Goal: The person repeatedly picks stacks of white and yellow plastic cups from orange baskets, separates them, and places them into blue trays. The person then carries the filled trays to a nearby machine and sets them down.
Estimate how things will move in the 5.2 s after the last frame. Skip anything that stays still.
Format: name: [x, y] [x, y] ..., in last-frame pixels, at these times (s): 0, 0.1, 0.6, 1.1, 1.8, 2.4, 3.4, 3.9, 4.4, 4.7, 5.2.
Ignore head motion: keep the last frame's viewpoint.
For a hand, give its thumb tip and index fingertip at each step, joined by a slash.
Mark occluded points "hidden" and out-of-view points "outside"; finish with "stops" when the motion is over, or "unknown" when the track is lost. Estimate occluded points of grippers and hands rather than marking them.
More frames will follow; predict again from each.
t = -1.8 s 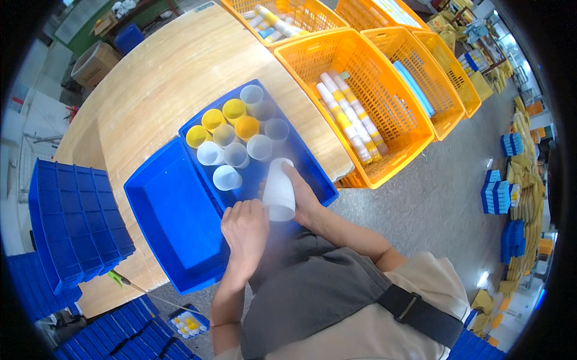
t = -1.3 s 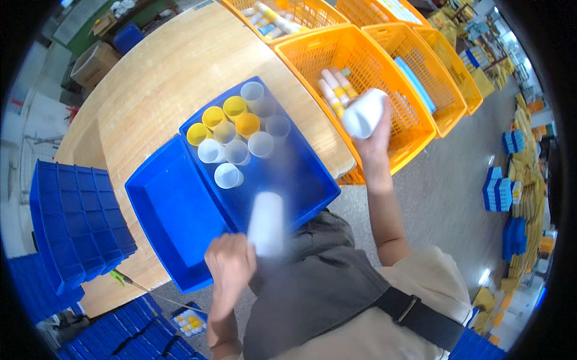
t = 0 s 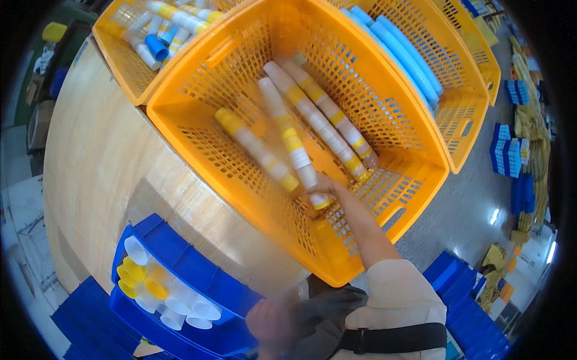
long stack of white and yellow cups: [293, 142] [291, 136] [260, 97] [167, 330] outside outside outside outside outside outside outside
clear plastic cup: hidden hidden hidden hidden hidden hidden hidden [216, 359] [201, 338] [197, 329] [202, 336]
left hand: [282, 308]/[278, 304] [281, 308]/[277, 303] [279, 323]/[268, 322] outside/[126, 347] outside outside outside outside outside outside outside
right hand: [306, 190]/[310, 174] [306, 185]/[307, 170] [315, 186]/[315, 155] [287, 339]/[263, 320] [197, 359]/[201, 355] [202, 353]/[207, 348] outside/[218, 359] outside/[212, 349] [223, 339]/[209, 337] [209, 332]/[210, 329] [261, 348]/[253, 344]

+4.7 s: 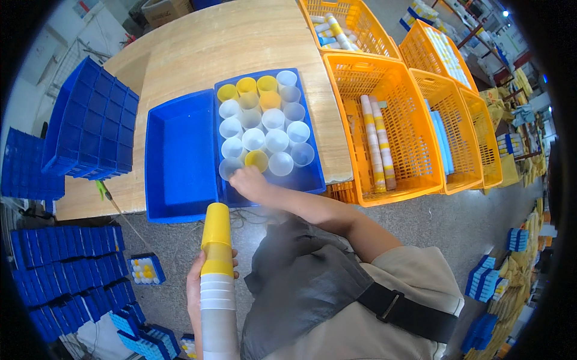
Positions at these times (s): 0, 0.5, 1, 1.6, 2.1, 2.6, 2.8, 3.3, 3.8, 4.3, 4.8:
long stack of white and yellow cups: [217, 279] [234, 270] [230, 273] [212, 289] [216, 294] [215, 288] [209, 255] [192, 189] [173, 178] [166, 187] [173, 188]
yellow plastic cup: hidden hidden [271, 183] [278, 174] [284, 165] stops
yellow plastic cup: hidden hidden hidden hidden [235, 169] [249, 181] [254, 185] stops
left hand: [198, 250]/[221, 242] [222, 231]/[247, 227] [212, 240]/[240, 235] [183, 250]/[216, 242] [191, 272]/[222, 256] [189, 272]/[210, 255] [180, 232]/[202, 221] [173, 171]/[186, 168] [158, 150]/[178, 153] [147, 164]/[170, 166] [159, 170]/[183, 174]
right hand: [234, 184]/[235, 184] [298, 198]/[301, 183] [273, 197]/[266, 171] [248, 194]/[246, 162] [232, 187]/[232, 147] [215, 188]/[208, 173] [222, 174]/[221, 171] [204, 115]/[196, 128] [184, 121]/[178, 136] [175, 136]/[169, 154] [210, 126]/[201, 140]

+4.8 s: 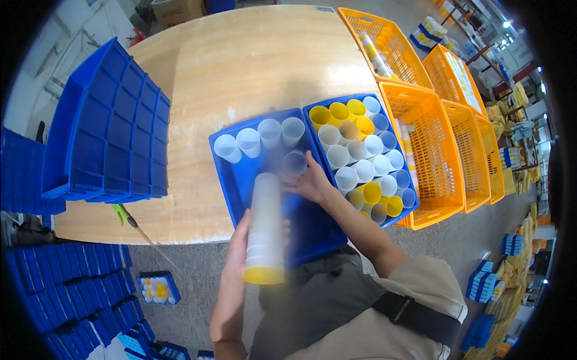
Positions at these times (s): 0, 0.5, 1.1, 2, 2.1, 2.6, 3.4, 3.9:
long stack of white and yellow cups: [266, 230] [253, 226] [247, 233] hidden hidden hidden hidden hidden
long stack of mostly white cups with yellow bands: hidden hidden hidden hidden hidden hidden [424, 148] [405, 154]
clear plastic cup: [293, 166] [301, 153] [301, 153] [301, 153] [301, 153] [301, 153] hidden hidden
white plastic cup: hidden hidden hidden [258, 194] [261, 191] [258, 182] hidden hidden
yellow plastic cup: hidden hidden hidden [259, 242] [259, 243] [238, 196] hidden hidden
left hand: [245, 210]/[275, 213] [231, 215]/[262, 216] [228, 233]/[260, 233] [239, 244]/[263, 242] [240, 248]/[265, 246] [236, 205]/[255, 204] [324, 209]/[301, 210] [287, 233]/[269, 230]
right hand: [300, 156]/[279, 168] [262, 177]/[249, 192] [251, 196]/[242, 206] [266, 188]/[254, 195] [268, 182]/[256, 188] [313, 193]/[310, 187] [400, 197]/[405, 196] [373, 196]/[372, 192]

